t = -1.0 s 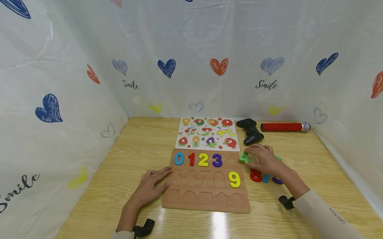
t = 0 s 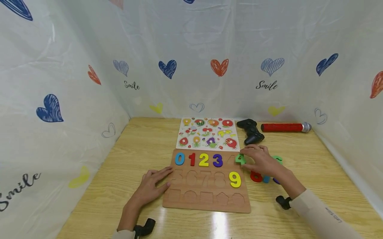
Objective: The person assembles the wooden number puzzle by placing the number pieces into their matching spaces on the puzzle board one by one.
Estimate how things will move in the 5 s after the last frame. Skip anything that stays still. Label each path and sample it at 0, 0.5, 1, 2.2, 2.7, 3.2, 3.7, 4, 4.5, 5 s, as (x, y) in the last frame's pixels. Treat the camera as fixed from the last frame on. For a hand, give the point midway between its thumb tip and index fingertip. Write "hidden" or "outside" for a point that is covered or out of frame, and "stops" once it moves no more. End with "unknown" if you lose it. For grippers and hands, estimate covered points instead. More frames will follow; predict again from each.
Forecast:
green number 4 piece: (241, 159) (238, 160) (235, 160) stops
right hand: (240, 161) (237, 163) (233, 163) (231, 164) (238, 164) (249, 168) (257, 172) (262, 175) (268, 176) (275, 177)

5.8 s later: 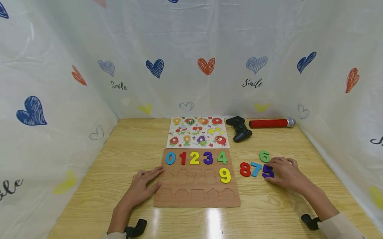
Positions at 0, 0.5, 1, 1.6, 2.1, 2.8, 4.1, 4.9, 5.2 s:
purple number 5 piece: (268, 171) (264, 170) (256, 168) (248, 168) (241, 168) (230, 169) (214, 171) (202, 172) (200, 172)
right hand: (266, 174) (262, 173) (255, 171) (246, 171) (239, 171) (228, 171) (212, 175) (198, 175) (196, 176)

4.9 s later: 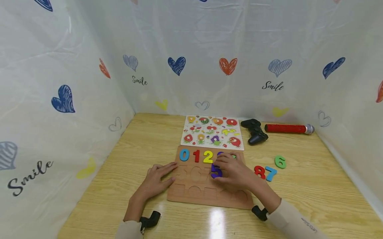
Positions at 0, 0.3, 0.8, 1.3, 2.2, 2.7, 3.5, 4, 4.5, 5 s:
purple number 5 piece: (217, 171) (215, 171) (208, 172) (203, 172) (193, 171) (187, 172) (182, 173) stops
right hand: (212, 174) (210, 174) (204, 175) (198, 174) (187, 173) (181, 174) (177, 174) (191, 174) (212, 175) (229, 174)

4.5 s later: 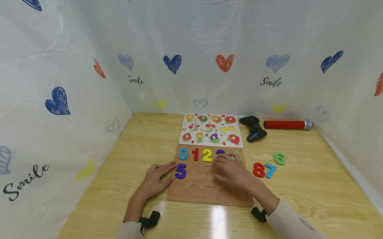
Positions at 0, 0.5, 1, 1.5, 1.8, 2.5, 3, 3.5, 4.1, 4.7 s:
right hand: (211, 173) (228, 172) (242, 169) (253, 167) (257, 165) (268, 164) (272, 161) (276, 160) stops

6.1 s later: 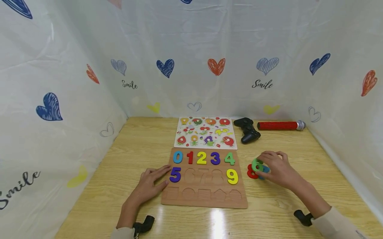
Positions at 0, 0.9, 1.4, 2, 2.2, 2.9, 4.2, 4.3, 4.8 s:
green number 6 piece: (257, 166) (246, 169) (239, 170) (231, 172) (228, 172) (219, 173) (199, 174) (197, 175) (191, 174)
right hand: (257, 168) (244, 172) (237, 173) (228, 176) (224, 175) (216, 176) (194, 178) (193, 178) (187, 178)

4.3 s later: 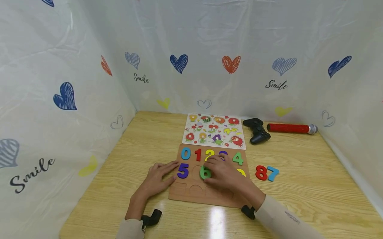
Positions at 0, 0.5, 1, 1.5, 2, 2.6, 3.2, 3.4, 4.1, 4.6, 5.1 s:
green number 6 piece: (205, 173) (200, 172) stops
right hand: (201, 176) (195, 175) (193, 176) (204, 173) (223, 174) (241, 174) (255, 173) (261, 173) (271, 175) (270, 176) (268, 175)

